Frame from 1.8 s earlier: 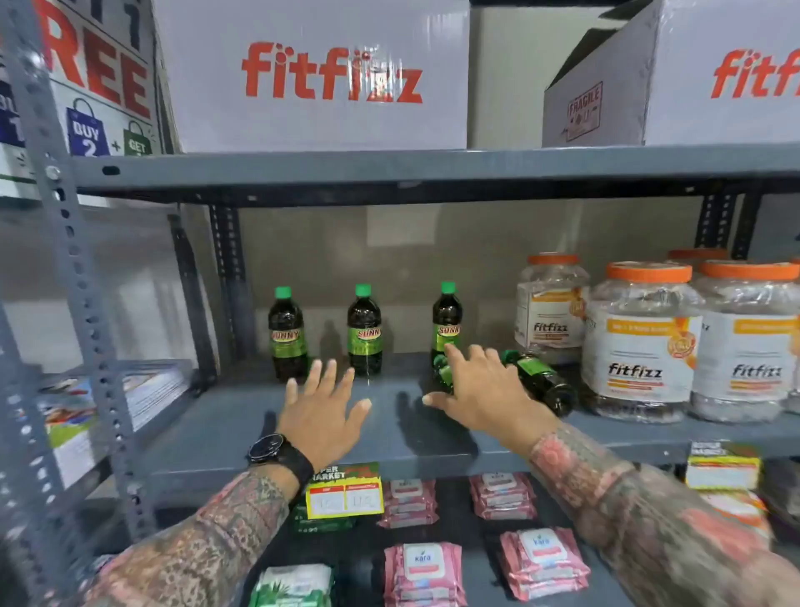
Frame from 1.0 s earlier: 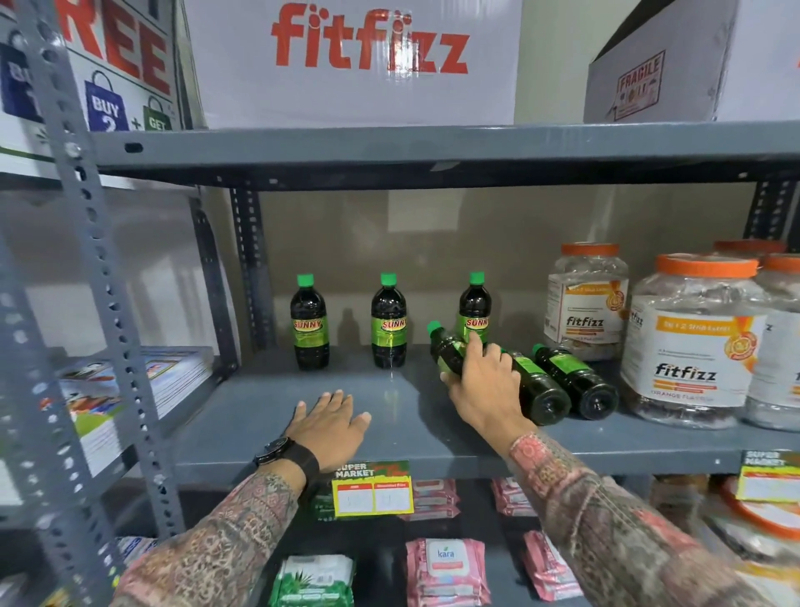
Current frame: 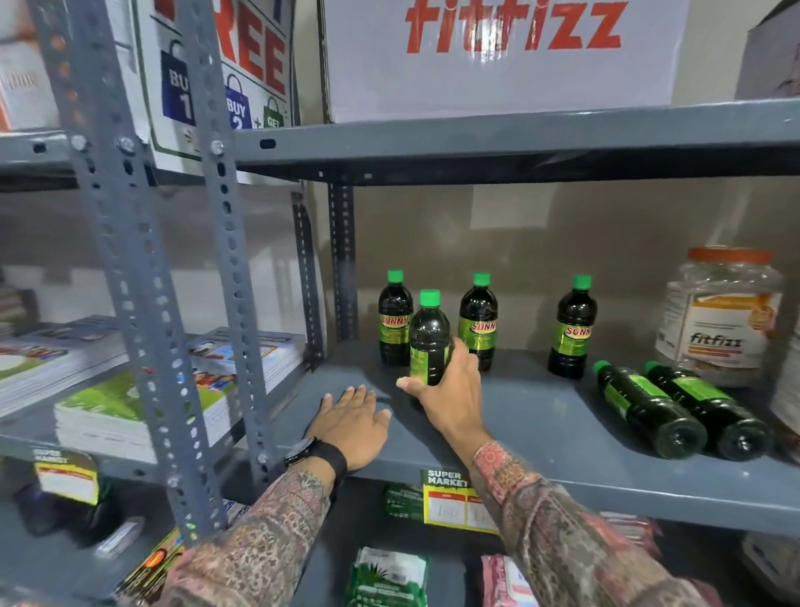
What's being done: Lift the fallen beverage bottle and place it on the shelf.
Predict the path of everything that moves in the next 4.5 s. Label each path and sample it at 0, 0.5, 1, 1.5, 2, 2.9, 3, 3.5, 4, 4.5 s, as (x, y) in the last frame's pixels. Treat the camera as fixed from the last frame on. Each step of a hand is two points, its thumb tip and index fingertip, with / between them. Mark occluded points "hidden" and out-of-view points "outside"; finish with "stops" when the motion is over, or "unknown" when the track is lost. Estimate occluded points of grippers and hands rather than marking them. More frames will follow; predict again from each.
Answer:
dark Sunny bottle with green cap: (649, 409) (649, 409) (649, 409) (649, 409) (643, 395) (499, 356) (496, 348) (509, 355) stops
right hand: (397, 383)/(448, 339) (416, 382)/(452, 339) (406, 379)/(453, 339) (435, 366)/(468, 338) (600, 398)/(638, 372) (481, 378)/(508, 339) (476, 369)/(515, 324) (485, 367)/(527, 336) (472, 382)/(526, 343) (485, 378)/(534, 344)

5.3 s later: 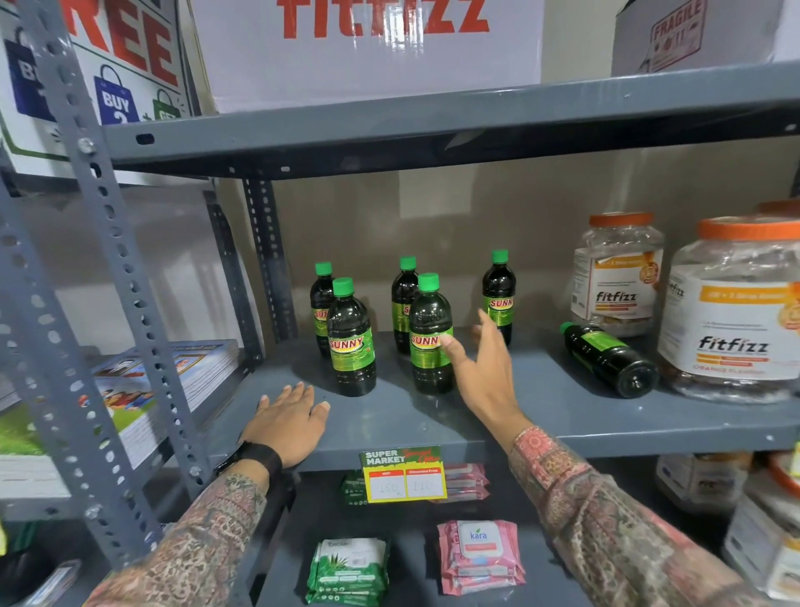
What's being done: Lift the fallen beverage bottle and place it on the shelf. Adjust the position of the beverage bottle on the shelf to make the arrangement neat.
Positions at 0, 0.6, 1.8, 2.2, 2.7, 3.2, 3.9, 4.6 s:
dark Sunny bottle with green cap: (608, 359) (589, 353) (524, 324) (518, 322) (515, 323) (511, 322) stops
left hand: (322, 401)/(308, 383) (326, 400)/(311, 381) (327, 400)/(311, 381) (325, 401)/(310, 382) (325, 400)/(311, 381) (325, 401)/(310, 381) (324, 399)/(309, 380) (349, 366)/(350, 344)
right hand: (442, 338)/(481, 312) (571, 366)/(594, 341) (492, 339)/(535, 316) (492, 339)/(536, 316) (493, 342)/(534, 317) (500, 344)/(532, 317) (401, 398)/(389, 381) (349, 387)/(360, 343)

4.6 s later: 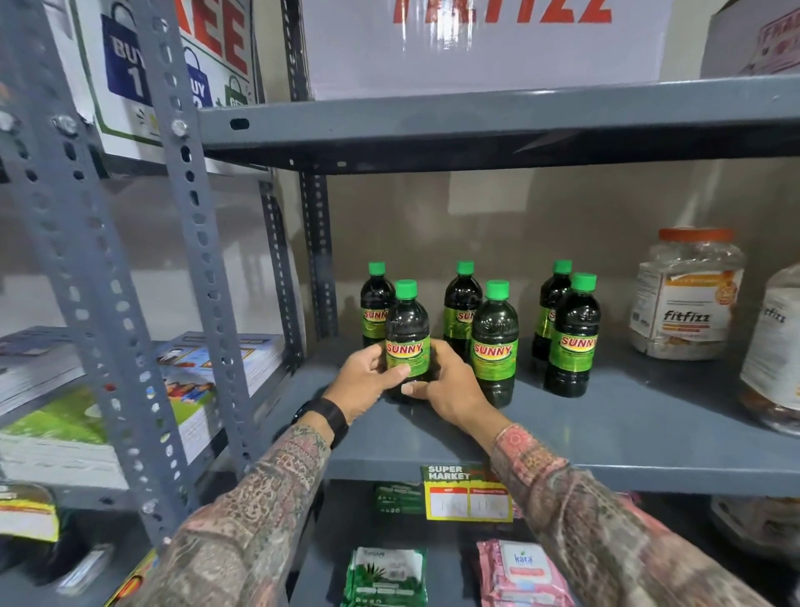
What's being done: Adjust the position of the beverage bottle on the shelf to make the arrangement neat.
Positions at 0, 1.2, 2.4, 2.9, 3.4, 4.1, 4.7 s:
dark Sunny bottle with green cap: (408, 343) (402, 358) stops
dark Sunny bottle with green cap: (495, 345) (497, 346) (504, 360) stops
dark Sunny bottle with green cap: (574, 338) (574, 338) (574, 338) (576, 332) (600, 353) stops
left hand: (405, 373)/(407, 351) (519, 374)/(483, 336) (518, 415)/(517, 390) (609, 361)/(575, 341) (621, 385)/(605, 358) (465, 419)/(461, 399) (364, 346)/(394, 352)
right hand: (403, 396)/(414, 349) (498, 413)/(518, 354) (579, 432)/(586, 376) (577, 401)/(580, 352) (605, 415)/(608, 370) (510, 445)/(507, 423) (419, 358)/(396, 351)

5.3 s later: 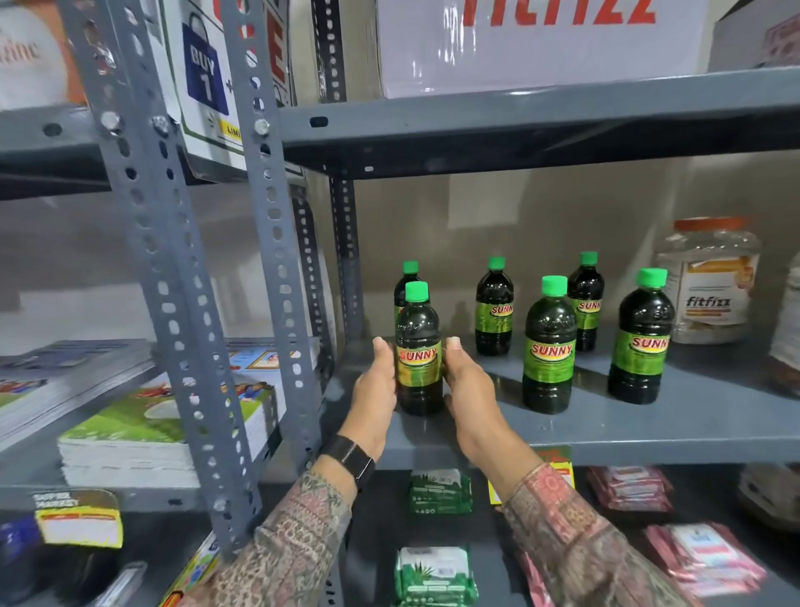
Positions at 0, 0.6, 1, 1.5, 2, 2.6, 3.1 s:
dark Sunny bottle with green cap: (550, 347) (550, 347) (550, 347) (523, 344) (522, 344) (520, 342) (533, 342)
left hand: (386, 342)/(418, 353) (398, 367)/(391, 352) (520, 347)/(508, 335) (501, 339)/(522, 348) (504, 350)/(521, 348) (499, 353)/(496, 343) (635, 361)/(614, 341)
right hand: (448, 345)/(426, 345) (467, 356)/(455, 344) (603, 341)/(601, 326) (551, 333)/(521, 339) (539, 350)/(525, 334) (549, 355)/(537, 339) (702, 347)/(699, 333)

